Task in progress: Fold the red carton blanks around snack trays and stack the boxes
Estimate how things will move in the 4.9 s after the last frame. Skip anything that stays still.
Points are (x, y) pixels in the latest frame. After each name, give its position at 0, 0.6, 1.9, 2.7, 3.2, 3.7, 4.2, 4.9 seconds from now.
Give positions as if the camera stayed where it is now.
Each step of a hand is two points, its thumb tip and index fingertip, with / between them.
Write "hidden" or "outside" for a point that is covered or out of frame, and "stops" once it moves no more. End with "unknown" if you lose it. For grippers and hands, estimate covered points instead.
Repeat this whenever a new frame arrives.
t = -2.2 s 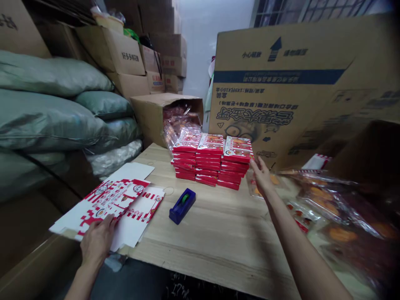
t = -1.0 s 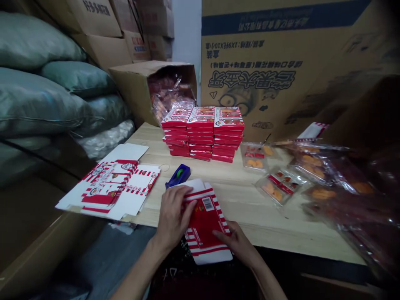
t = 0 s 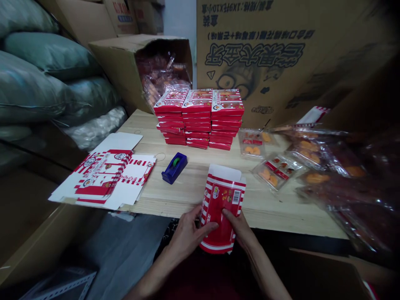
red and white striped carton: (222, 210) (213, 209) (209, 231) (210, 231) (211, 236) (211, 233) (214, 241) (217, 232)
left hand: (218, 223)/(218, 209) (206, 213)/(208, 211) (198, 199)/(198, 206) (200, 202)/(204, 198) (204, 207)/(208, 202) (206, 200)/(208, 205) (207, 216)/(214, 206) (169, 171)/(167, 171)
right hand: (221, 207)/(220, 200) (227, 206)/(221, 196) (223, 201)/(224, 205) (223, 203)/(218, 200) (220, 208)/(215, 204) (219, 201)/(213, 201) (225, 214)/(216, 208) (229, 208)/(224, 203)

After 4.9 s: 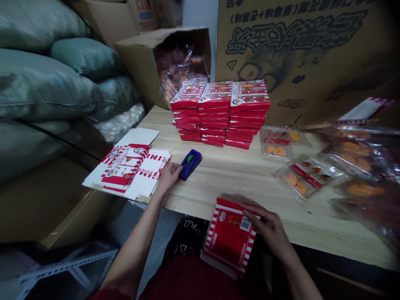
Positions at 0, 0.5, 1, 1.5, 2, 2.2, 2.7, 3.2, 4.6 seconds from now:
red and white striped carton: (230, 237) (225, 237) (229, 199) (224, 195) (232, 199) (236, 198) (226, 196) (228, 193) (224, 192)
clear wrapped snack tray: (306, 176) (306, 176) (306, 176) (306, 176) (306, 176) (306, 176) (306, 176) hidden (163, 197)
left hand: (182, 168)/(180, 168) (180, 167)/(181, 170) (183, 177)/(184, 178) (226, 192)/(206, 169) (223, 188)/(217, 173) (221, 193)/(220, 183) (219, 184)/(220, 181) (218, 183)/(219, 176) (165, 205)/(164, 202)
right hand: (245, 213)/(240, 206) (248, 210)/(244, 201) (252, 198)/(249, 188) (239, 207)/(234, 196) (252, 197)/(244, 183) (270, 188)/(264, 177) (247, 189)/(248, 187) unknown

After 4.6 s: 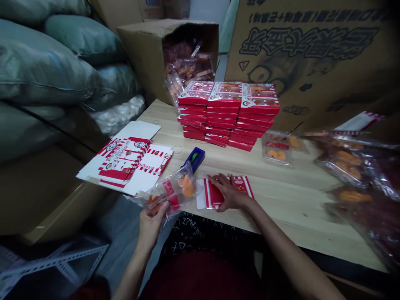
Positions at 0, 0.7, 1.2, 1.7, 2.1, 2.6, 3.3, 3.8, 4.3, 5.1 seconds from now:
red and white striped carton: (226, 192) (233, 200) (234, 202) (234, 204) (235, 203) (228, 206) (236, 228) (225, 231) (225, 241) (225, 239)
clear wrapped snack tray: (169, 194) (189, 201) (191, 198) (199, 198) (206, 197) (204, 197) hidden hidden hidden hidden
left hand: (169, 202)/(167, 198) (183, 205)/(185, 199) (179, 199)/(179, 196) unknown
right hand: (218, 212)/(208, 177) (220, 216)/(212, 180) (220, 215)/(215, 181) (219, 215)/(215, 180) (221, 214)/(219, 179) (212, 217)/(214, 182) (247, 219)/(258, 196) (239, 218)/(250, 206) (239, 220)/(237, 218) (241, 220)/(241, 229)

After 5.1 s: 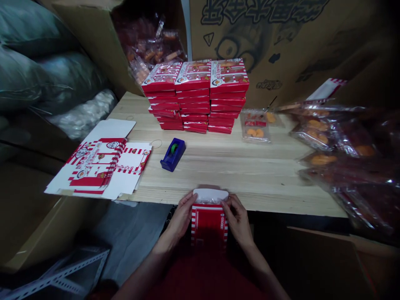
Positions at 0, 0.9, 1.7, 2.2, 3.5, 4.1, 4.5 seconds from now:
right hand: (223, 203)/(224, 211) (229, 204)/(226, 200) (228, 210)/(224, 212) (217, 203)/(210, 197) (218, 218)/(209, 201) (232, 208)/(226, 209) (228, 209)/(225, 203)

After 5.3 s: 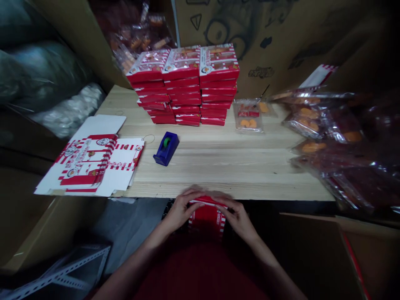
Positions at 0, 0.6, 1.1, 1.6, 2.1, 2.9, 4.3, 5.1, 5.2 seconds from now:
red and white striped carton: (207, 218) (221, 161) (207, 166) (204, 165) (202, 164) (210, 149) hidden (151, 59) (151, 59)
red and white striped carton: (86, 163) (86, 163) (86, 163) (86, 163) (86, 163) (86, 163) (85, 169) (181, 196) (186, 207)
left hand: (205, 205)/(210, 195) (161, 153)/(160, 156) (154, 157)/(157, 162) (173, 164)/(175, 164) (206, 163)/(186, 146) (184, 180)/(193, 172) (97, 172)/(94, 169) (160, 196)/(152, 180) (169, 195)/(161, 183)
right hand: (217, 207)/(212, 200) (241, 162)/(241, 150) (220, 169)/(213, 160) (214, 171)/(206, 166) (215, 170)/(207, 159) (244, 166)/(238, 145) unknown

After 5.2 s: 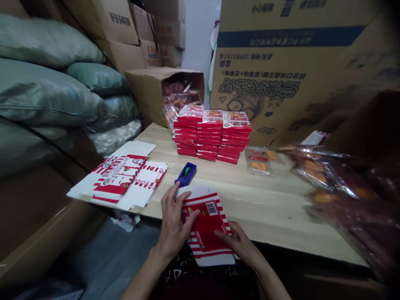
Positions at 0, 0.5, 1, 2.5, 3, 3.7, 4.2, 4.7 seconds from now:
red and white striped carton: (207, 227) (236, 260) (232, 256) (223, 252) (224, 256) stops
left hand: (193, 212)/(190, 198) (212, 244)/(204, 221) (228, 267)/(230, 262) (205, 222)/(207, 222) (211, 223)/(209, 225) (213, 228)/(220, 224) (215, 228)/(224, 226) (220, 231)/(224, 226)
right hand: (216, 230)/(209, 223) (237, 260)/(230, 242) (229, 258)/(226, 245) (238, 233)/(236, 222) (240, 230)/(238, 228) (239, 233)/(234, 229) (247, 237)/(235, 224) (234, 238)/(226, 227)

